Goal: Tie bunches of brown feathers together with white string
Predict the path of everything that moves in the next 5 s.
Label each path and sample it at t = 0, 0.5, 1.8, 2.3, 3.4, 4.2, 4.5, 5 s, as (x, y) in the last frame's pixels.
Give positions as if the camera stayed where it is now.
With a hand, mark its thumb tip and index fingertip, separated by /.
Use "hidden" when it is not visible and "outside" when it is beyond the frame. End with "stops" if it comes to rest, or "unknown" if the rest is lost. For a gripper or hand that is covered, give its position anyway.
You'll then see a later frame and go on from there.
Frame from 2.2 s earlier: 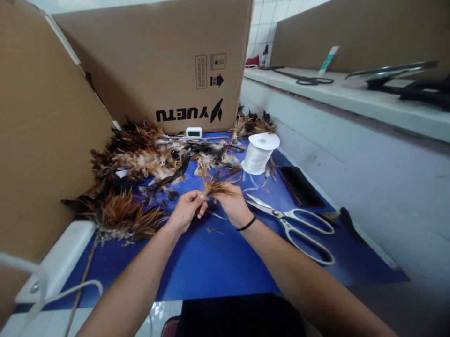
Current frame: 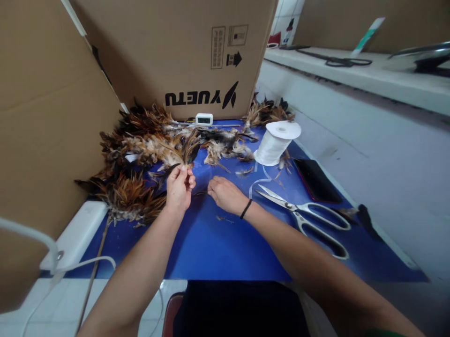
bunch of brown feathers: (184, 154) (184, 153) (188, 154) (200, 160) (197, 160) stops
small grey-brown feather: (200, 193) (207, 180) (211, 189) stops
left hand: (190, 164)/(187, 171) (190, 166)/(187, 171) (192, 167)/(191, 174) (200, 169)/(198, 175) stops
right hand: (211, 190)/(210, 193) (217, 183)/(216, 182) (224, 165)/(224, 167) (221, 172)/(218, 168) (221, 175)/(217, 172) (206, 178)/(202, 171) (204, 173)/(204, 174) (207, 164)/(212, 165)

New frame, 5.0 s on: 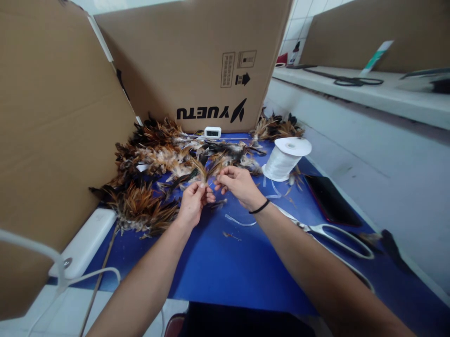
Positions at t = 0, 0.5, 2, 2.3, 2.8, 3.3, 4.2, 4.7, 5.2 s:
bunch of brown feathers: (205, 174) (213, 174) (220, 173) (220, 172) (221, 171) (214, 170) (143, 153) (149, 155) (198, 169)
left hand: (209, 182)/(207, 188) (210, 183)/(209, 189) (214, 185)/(213, 192) (215, 186)/(214, 192) (214, 186)/(214, 192) (207, 183)/(209, 188) (151, 166)/(155, 172) (157, 167)/(159, 173) (202, 179)/(200, 183)
right hand: (216, 179)/(221, 179) (218, 179)/(218, 179) (220, 178)/(219, 178) (220, 178)/(219, 176) (220, 179)/(218, 179) (207, 186)/(211, 189) (192, 187)/(190, 186) (193, 182)/(194, 186) (209, 180)/(211, 178)

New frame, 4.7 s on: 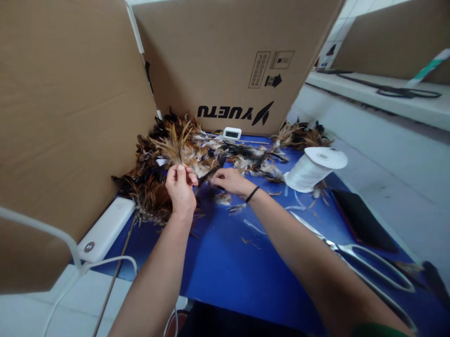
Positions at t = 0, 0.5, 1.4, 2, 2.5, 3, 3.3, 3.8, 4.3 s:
bunch of brown feathers: (176, 150) (222, 169) (209, 162) (196, 157) (192, 157) (203, 160) (213, 163) (228, 175) (229, 182)
left hand: (183, 163)/(184, 169) (226, 180)/(222, 184) (212, 174)/(210, 178) (201, 170)/(199, 175) (197, 168)/(196, 173) (207, 172)/(205, 176) (216, 175)/(214, 181) (227, 182)/(223, 191) (223, 188)/(226, 194)
right hand: (212, 182)/(213, 186) (234, 182)/(234, 180) (237, 188)/(235, 191) (248, 173)/(245, 173) (248, 194)/(240, 196) (248, 196)/(248, 199) (247, 187)/(244, 183) (244, 177)/(236, 179) (240, 177)/(239, 181)

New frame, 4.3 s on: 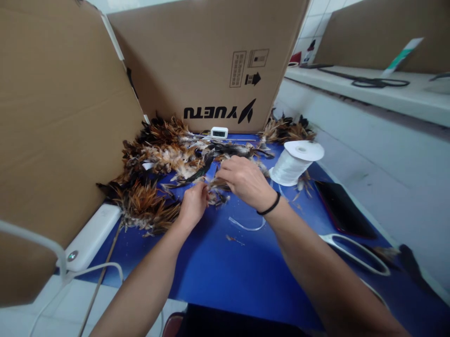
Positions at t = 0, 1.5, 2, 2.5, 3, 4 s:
bunch of brown feathers: (211, 182) (202, 168) (207, 165) (204, 165) (208, 168) (211, 174)
left hand: (207, 188)/(210, 194) (203, 180)/(203, 185) (204, 179)/(202, 187) (206, 179)/(200, 185) (210, 181)/(205, 188) (209, 182)/(209, 193)
right hand: (219, 176)/(220, 180) (219, 186)/(216, 189) (217, 183)/(214, 181) (271, 184)/(262, 186) (252, 189)/(249, 190) (220, 181)/(214, 185)

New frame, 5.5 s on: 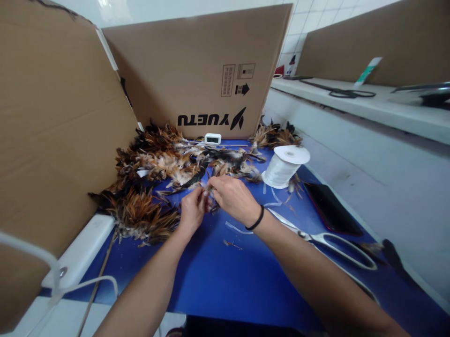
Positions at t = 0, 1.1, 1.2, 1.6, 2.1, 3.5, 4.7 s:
bunch of brown feathers: (207, 186) (189, 171) (188, 169) (181, 165) (178, 166) (181, 167) (185, 168)
left hand: (208, 192)/(208, 201) (196, 184)/(193, 190) (193, 183)/(190, 188) (188, 180)/(184, 185) (185, 179)/(182, 183) (189, 181)/(185, 186) (193, 182)/(188, 188)
right hand: (215, 189)/(210, 191) (256, 166)/(248, 166) (256, 170)/(246, 170) (232, 190)/(230, 187) (233, 184)/(230, 182) (249, 179)/(241, 175) (245, 171)/(243, 176)

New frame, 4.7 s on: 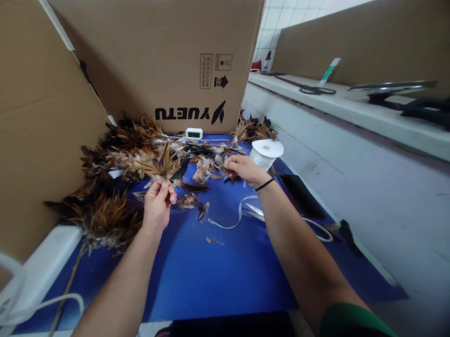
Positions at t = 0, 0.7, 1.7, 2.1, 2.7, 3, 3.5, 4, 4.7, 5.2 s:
bunch of brown feathers: (162, 167) (164, 167) (162, 167) (129, 161) (80, 167) (82, 167) (128, 160) (174, 169) (170, 170) (174, 170)
left hand: (171, 182)/(167, 188) (171, 182)/(168, 187) (169, 181)/(164, 187) (146, 175)/(143, 182) (110, 176)/(110, 184) (110, 175)/(110, 184) (141, 174)/(141, 183) (179, 184)/(175, 190) (174, 182)/(171, 188) (178, 184)/(177, 190)
right hand: (225, 166)/(224, 171) (235, 174)/(231, 176) (231, 159)/(232, 154) (226, 164)/(223, 163) (161, 192)/(156, 192) (150, 187)/(150, 190) (175, 171)/(176, 164) (190, 164)/(196, 164) (200, 157)/(205, 157) (190, 170)/(194, 168)

